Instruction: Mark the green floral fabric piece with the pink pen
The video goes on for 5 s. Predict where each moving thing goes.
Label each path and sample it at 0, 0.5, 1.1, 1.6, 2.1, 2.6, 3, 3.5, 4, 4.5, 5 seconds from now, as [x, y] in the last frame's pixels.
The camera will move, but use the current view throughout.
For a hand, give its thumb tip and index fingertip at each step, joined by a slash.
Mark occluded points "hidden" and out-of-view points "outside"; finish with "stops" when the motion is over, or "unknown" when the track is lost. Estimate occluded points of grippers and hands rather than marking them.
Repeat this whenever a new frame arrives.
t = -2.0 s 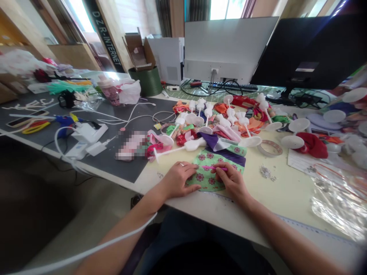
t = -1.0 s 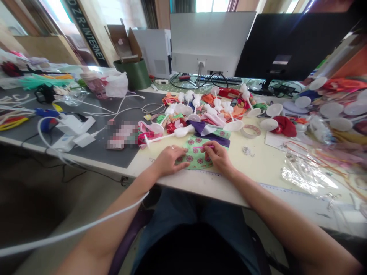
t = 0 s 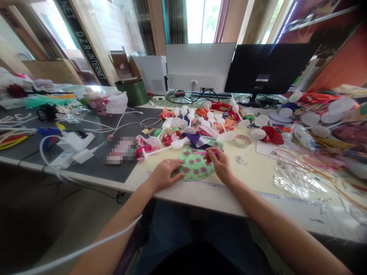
pink pen: [209, 153] [240, 143] [259, 149] [257, 150] [256, 150] [256, 150] [246, 149] [197, 160] stops
left hand: [184, 175]/[185, 167] [181, 174]/[183, 166] [179, 175]/[181, 166] [179, 176]/[180, 167] [179, 177]/[180, 167] [179, 176]/[181, 167] [176, 170]/[179, 164] [183, 180]/[185, 177] [183, 180]/[185, 175] [185, 181]/[186, 175] [187, 185]/[187, 174]
right hand: [209, 150]/[206, 152] [244, 140]/[241, 144] [260, 145]/[260, 150] [258, 147]/[259, 151] [258, 147]/[258, 151] [258, 146]/[258, 151] [247, 144]/[246, 149] [198, 158]/[198, 162] [196, 162]/[195, 163] [195, 162]/[194, 164] [197, 159]/[197, 162]

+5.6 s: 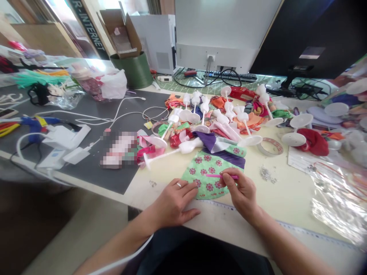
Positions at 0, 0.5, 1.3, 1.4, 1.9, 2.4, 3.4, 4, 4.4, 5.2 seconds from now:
pink pen: [221, 176] [263, 182] [281, 188] [282, 189] [315, 195] [314, 194] [291, 189] [300, 177] [254, 170] [249, 170]
scissors with red and yellow handles: [7, 128] [7, 128] [7, 128] [7, 128] [7, 128] [7, 128] [174, 107] [217, 136] [301, 199] [282, 193]
left hand: [200, 211]/[200, 191] [196, 199]/[196, 184] [121, 173]/[123, 174] [128, 176]/[131, 177] [145, 179]/[143, 191] [159, 162]/[157, 164] [172, 110]/[164, 108] [192, 144]/[193, 129] [227, 189]/[236, 181] [232, 190]/[235, 189]
right hand: [225, 176]/[222, 177] [265, 183]/[261, 181] [285, 187]/[281, 188] [286, 188]/[281, 188] [321, 194]/[316, 194] [318, 193]/[314, 193] [292, 193]/[290, 189] [295, 183]/[291, 177] [264, 177]/[252, 179] [261, 178]/[255, 187]

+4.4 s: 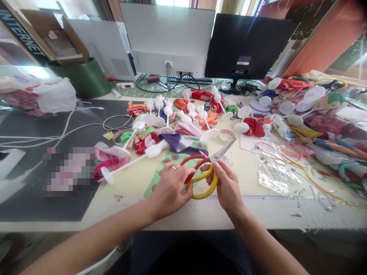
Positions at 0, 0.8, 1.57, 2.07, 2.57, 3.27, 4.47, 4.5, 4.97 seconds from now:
pink pen: [208, 159] [204, 160] [207, 162] hidden hidden [182, 162] [181, 162] [181, 162] [180, 166]
scissors with red and yellow handles: [205, 171] [203, 171] [206, 172] [321, 152] [297, 169] [277, 163] stops
left hand: [189, 182]/[194, 172] [192, 181]/[196, 180] [191, 182]/[194, 183] [174, 172]/[173, 173] [175, 172]/[175, 175] [164, 176]/[164, 179] [176, 175]/[178, 176] [176, 174]/[179, 176] [178, 178]/[180, 179]
right hand: [214, 163]/[208, 167] [213, 164]/[211, 173] [213, 166]/[209, 173] [320, 157]/[325, 165] [294, 155]/[308, 163] [185, 175]/[177, 170] [182, 176]/[177, 175] [182, 176]/[177, 175] [182, 179]/[175, 179]

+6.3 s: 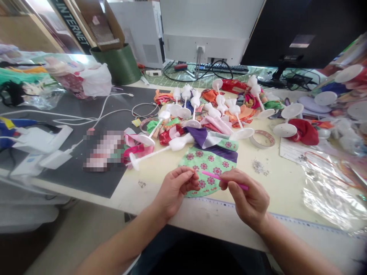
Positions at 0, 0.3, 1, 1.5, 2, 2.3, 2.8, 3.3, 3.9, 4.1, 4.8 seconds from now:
pink pen: [224, 180] [224, 180] [227, 178] [228, 179] [219, 185] [217, 186] [216, 186] [215, 186] [215, 187] [215, 187] [221, 183]
left hand: [195, 172]/[194, 174] [195, 171]/[194, 172] [192, 171]/[192, 173] [172, 184]/[178, 183] [176, 203]/[183, 204] [184, 211]/[193, 211] [185, 207]/[193, 207] [186, 206]/[194, 206] [186, 206]/[193, 207] [186, 206]/[193, 207] [185, 199]/[190, 199]
right hand: [230, 183]/[220, 179] [229, 183]/[220, 179] [233, 180]/[224, 178] [234, 177]/[227, 178] [222, 181]/[217, 186] [219, 181]/[215, 186] [216, 181]/[214, 187] [215, 182]/[213, 188] [216, 182]/[214, 188] [216, 184]/[213, 188] [224, 181]/[220, 184]

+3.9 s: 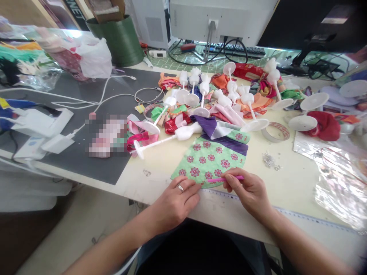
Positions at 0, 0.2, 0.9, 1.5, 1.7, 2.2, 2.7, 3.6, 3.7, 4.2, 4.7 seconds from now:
pink pen: [225, 180] [224, 180] [232, 176] [242, 183] [243, 184] [241, 191] [237, 190] [233, 182] [233, 182] [230, 181] [230, 182]
left hand: [193, 197]/[199, 198] [193, 197]/[200, 198] [193, 190]/[197, 191] [200, 179]/[201, 180] [201, 179]/[202, 178] [204, 174]/[206, 173] [205, 175]/[207, 173] [197, 174]/[206, 174] [199, 174]/[207, 174] [204, 174]/[212, 175] [205, 177]/[215, 175]
right hand: [226, 175]/[223, 181] [226, 177]/[222, 180] [235, 174]/[230, 177] [246, 183]/[240, 181] [246, 185]/[240, 183] [245, 195]/[239, 191] [241, 193]/[233, 189] [233, 180]/[229, 183] stops

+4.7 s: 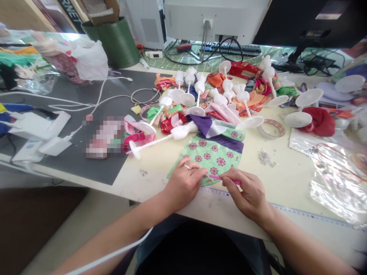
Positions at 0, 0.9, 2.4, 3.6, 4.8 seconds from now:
pink pen: [224, 180] [223, 180] [230, 184] stops
left hand: [200, 175]/[210, 173] [200, 174]/[209, 172] [196, 164]/[198, 159] [197, 167]/[200, 162] [196, 169]/[198, 163]
right hand: [225, 179]/[220, 181] [224, 180]/[220, 182] [232, 187]/[225, 184] [232, 191]/[225, 186] [234, 190]/[228, 186]

